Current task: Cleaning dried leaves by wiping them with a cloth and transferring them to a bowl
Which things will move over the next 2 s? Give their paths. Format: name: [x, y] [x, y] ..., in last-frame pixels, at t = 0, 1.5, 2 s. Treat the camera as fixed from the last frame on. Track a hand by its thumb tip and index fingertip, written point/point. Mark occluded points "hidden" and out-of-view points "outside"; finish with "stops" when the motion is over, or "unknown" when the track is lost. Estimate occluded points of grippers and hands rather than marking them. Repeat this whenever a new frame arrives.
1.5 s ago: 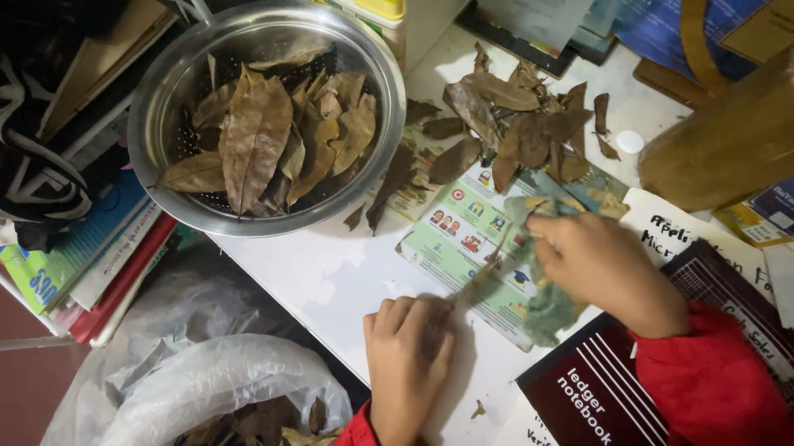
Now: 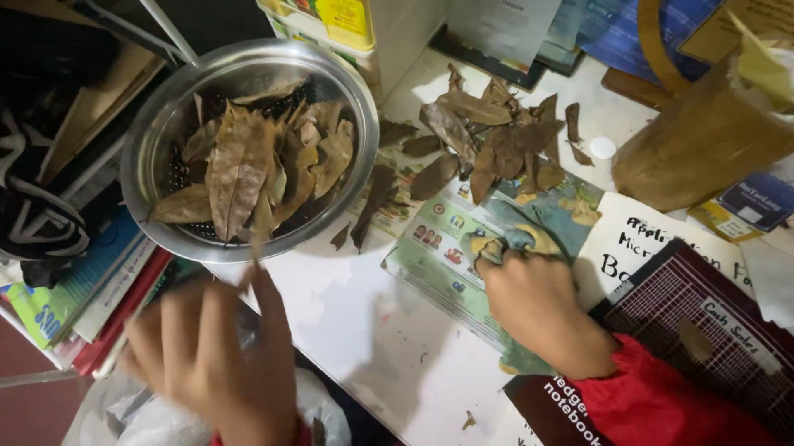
broad light brown dried leaf: [262, 229] [257, 165] [257, 165]
small dark brown dried leaf: [434, 176] [458, 152] [458, 157]
left hand: [254, 258]/[244, 294] [447, 171]/[442, 150] [454, 173]/[439, 154]

